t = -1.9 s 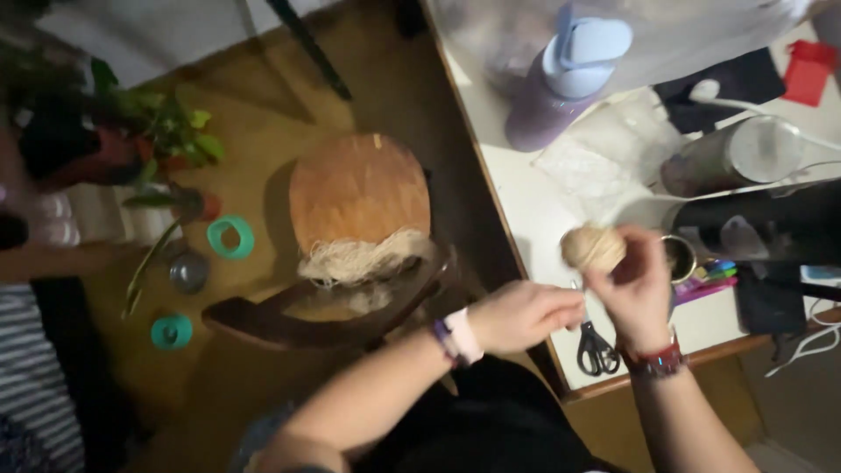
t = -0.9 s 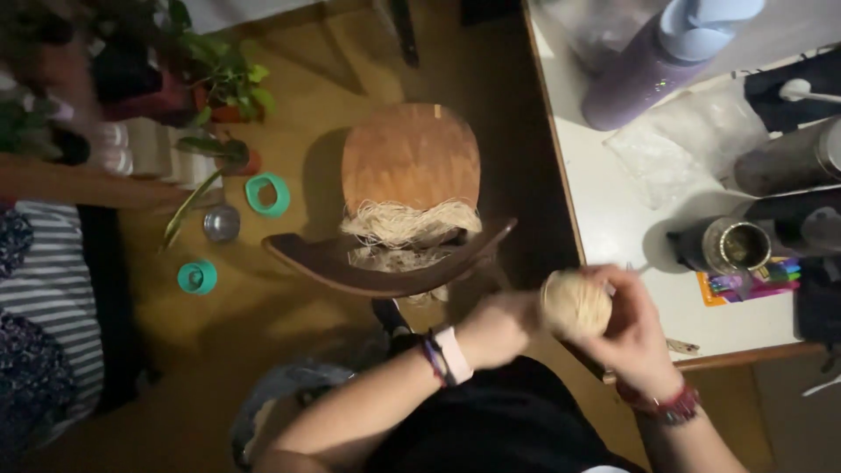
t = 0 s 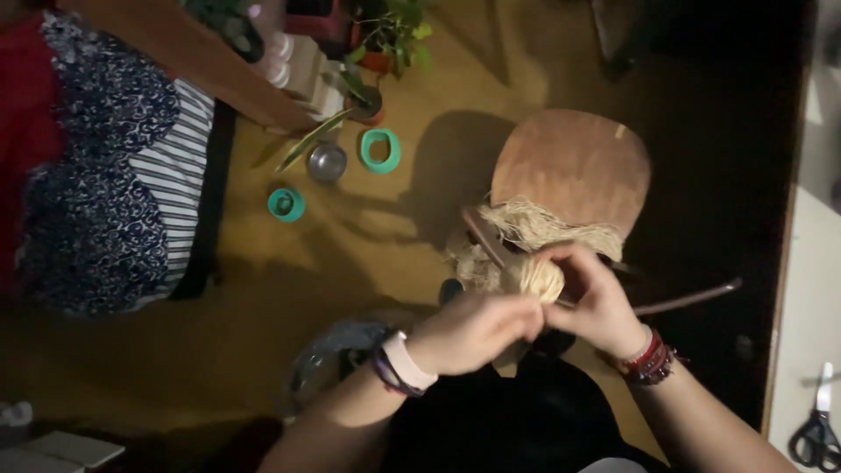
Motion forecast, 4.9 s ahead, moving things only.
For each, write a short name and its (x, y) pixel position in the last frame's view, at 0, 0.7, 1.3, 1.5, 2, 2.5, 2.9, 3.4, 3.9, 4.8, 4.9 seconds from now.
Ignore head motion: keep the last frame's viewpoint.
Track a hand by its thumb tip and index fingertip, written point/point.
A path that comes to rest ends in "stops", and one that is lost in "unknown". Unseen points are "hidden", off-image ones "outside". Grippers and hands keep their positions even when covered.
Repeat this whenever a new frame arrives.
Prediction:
ball of beige yarn: (534, 280) (511, 178) (582, 169) (569, 225) (692, 256) (789, 283) (777, 338) outside outside (817, 354) (789, 345)
left hand: (526, 323)/(549, 324) (479, 229)/(480, 244) (549, 206)/(563, 206) (576, 183)/(577, 192) (669, 220)/(670, 231) (735, 258)/(747, 258) (784, 274)/(801, 278) (836, 364)/(826, 368) outside (836, 408)/(808, 412) (828, 394)/(809, 396)
right hand: (531, 307)/(538, 255) (500, 192)/(535, 157) (565, 171)/(607, 155) (574, 241)/(578, 198) (707, 272)/(709, 234) (787, 306)/(822, 260) (778, 364)/(809, 318) outside outside (812, 373)/outside (772, 362)/(814, 321)

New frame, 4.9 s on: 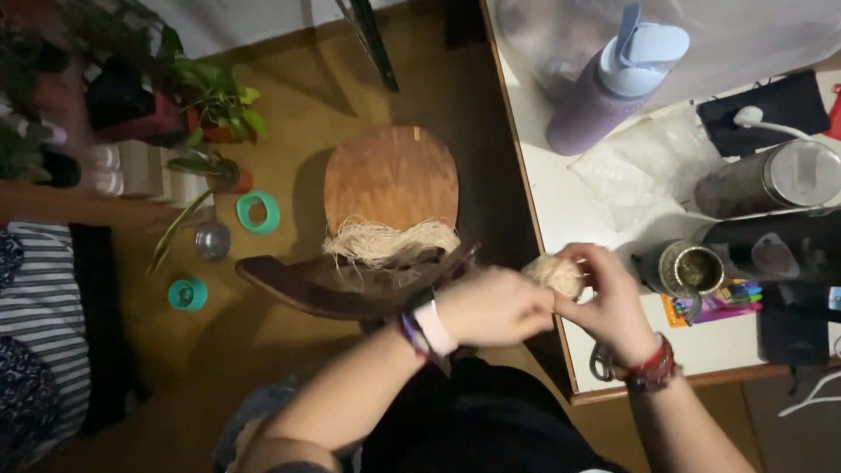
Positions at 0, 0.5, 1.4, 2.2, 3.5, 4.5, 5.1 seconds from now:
ball of beige yarn: (553, 279) (567, 205) (452, 361) (229, 326) (379, 272) (539, 296) (566, 298)
left hand: (554, 318)/(552, 323) (521, 229)/(525, 231) (439, 354)/(438, 366) (257, 295)/(271, 288) (354, 227)/(360, 244) (508, 202)/(513, 214) (536, 263)/(584, 226)
right hand: (546, 299)/(564, 250) (567, 214)/(587, 186) (448, 376)/(444, 340) (240, 339)/(228, 300) (388, 290)/(381, 243) (546, 330)/(546, 272) (579, 318)/(575, 271)

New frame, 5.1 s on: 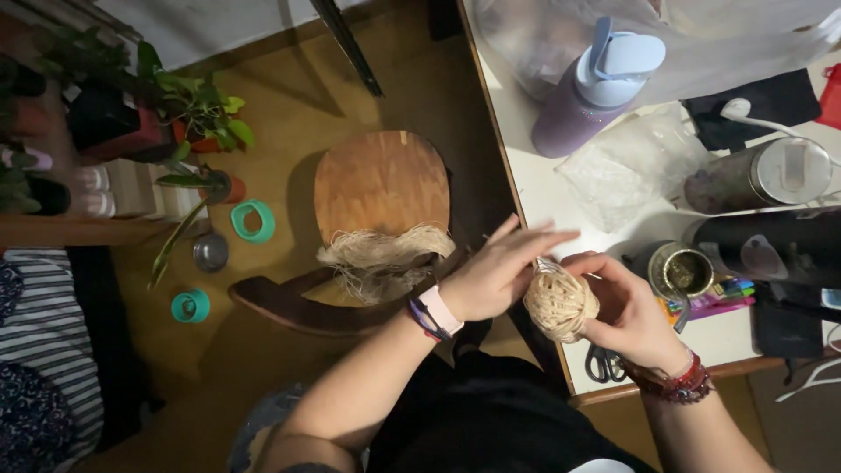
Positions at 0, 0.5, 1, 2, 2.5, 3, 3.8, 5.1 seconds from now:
ball of beige yarn: (560, 304) (555, 304) (561, 295) (595, 260) (545, 258) (501, 258) (342, 289) (330, 232)
left hand: (528, 269)/(574, 232) (560, 255)/(578, 267) (562, 229)/(569, 236) (579, 311)/(576, 325) (541, 292)/(543, 304) (485, 297)/(492, 300) (325, 345)/(333, 356) (298, 266)/(306, 275)
right hand: (573, 324)/(567, 275) (556, 336)/(577, 261) (562, 322)/(565, 270) (589, 284)/(615, 230) (542, 282)/(557, 231) (506, 273)/(512, 226) (349, 300)/(345, 261) (331, 238)/(336, 208)

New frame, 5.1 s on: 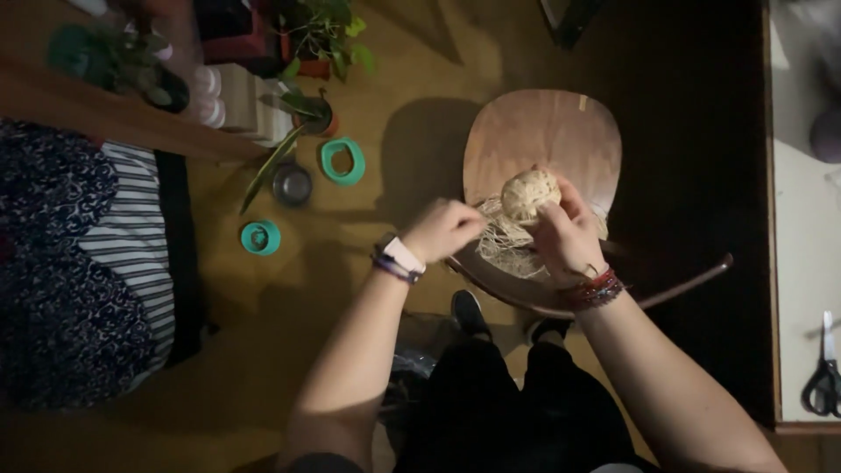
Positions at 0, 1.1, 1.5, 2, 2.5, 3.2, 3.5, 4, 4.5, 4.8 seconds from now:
ball of beige yarn: (531, 197) (777, 234) (742, 293) (743, 348) (638, 354) (452, 271) (476, 179) (613, 198) (746, 224) (820, 252)
left hand: (480, 227)/(484, 239) (733, 270)/(720, 278) (766, 260)/(763, 264) (765, 300)/(761, 314) (623, 319)/(628, 328) (428, 285)/(432, 296) (462, 200)/(471, 205) (567, 235)/(566, 240) (723, 260)/(720, 273) (756, 264)/(752, 265)
right hand: (537, 205)/(541, 171) (759, 252)/(814, 224) (751, 297)/(744, 265) (760, 370)/(740, 316) (648, 381)/(628, 317) (452, 292)/(443, 249) (477, 184)/(492, 154) (604, 207)/(636, 177) (737, 240)/(788, 210) (823, 263)/outside

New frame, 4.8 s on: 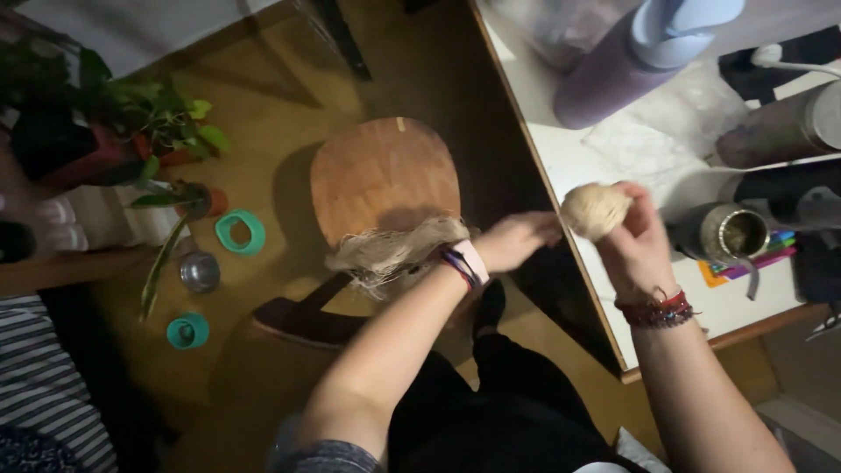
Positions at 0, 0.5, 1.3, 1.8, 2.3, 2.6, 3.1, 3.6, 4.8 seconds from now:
ball of beige yarn: (594, 210) (600, 280) (408, 341) (295, 303) (334, 267) (374, 222) (450, 290) (528, 254) (622, 280)
left hand: (558, 234)/(562, 234) (583, 326)/(579, 338) (404, 391)/(413, 398) (291, 369)/(301, 373) (302, 276)/(313, 275) (361, 259)/(368, 263) (450, 276)/(441, 280) (515, 245)/(533, 246) (621, 340)/(630, 349)
right hand: (595, 221)/(613, 186) (597, 299)/(614, 247) (409, 362)/(419, 311) (294, 323)/(297, 283) (332, 287)/(331, 250) (370, 231)/(377, 195) (454, 287)/(442, 266) (528, 277)/(523, 225) (615, 307)/(634, 254)

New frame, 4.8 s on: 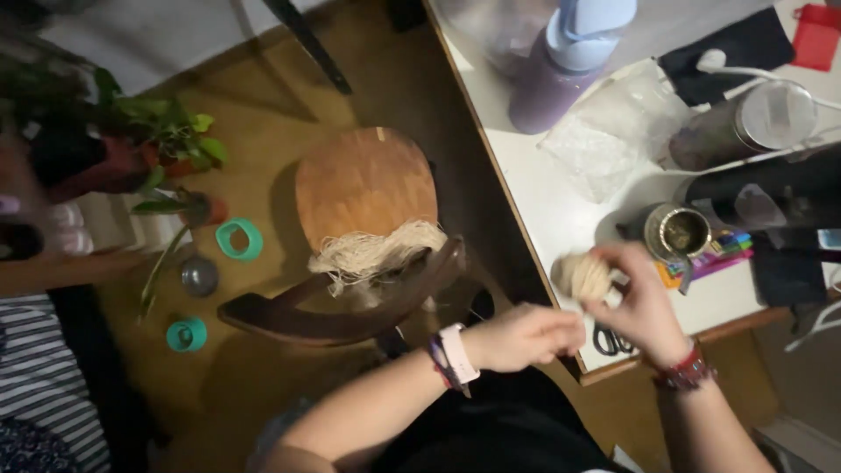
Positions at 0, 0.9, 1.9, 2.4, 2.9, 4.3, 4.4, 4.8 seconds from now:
ball of beige yarn: (582, 279) (411, 406) (239, 324) (273, 264) (359, 249) (555, 298) (539, 326) (487, 387)
left hand: (575, 337)/(585, 346) (392, 353)/(403, 358) (238, 345)/(248, 353) (291, 269)/(297, 263) (344, 296)/(350, 311) (540, 292)/(550, 301) (516, 282)/(519, 296) (473, 360)/(472, 375)
right hand: (575, 306)/(593, 252) (419, 433)/(408, 374) (249, 348)/(242, 296) (274, 268)/(274, 231) (360, 267)/(379, 224) (556, 320)/(551, 264) (543, 345)/(526, 295) (498, 402)/(483, 363)

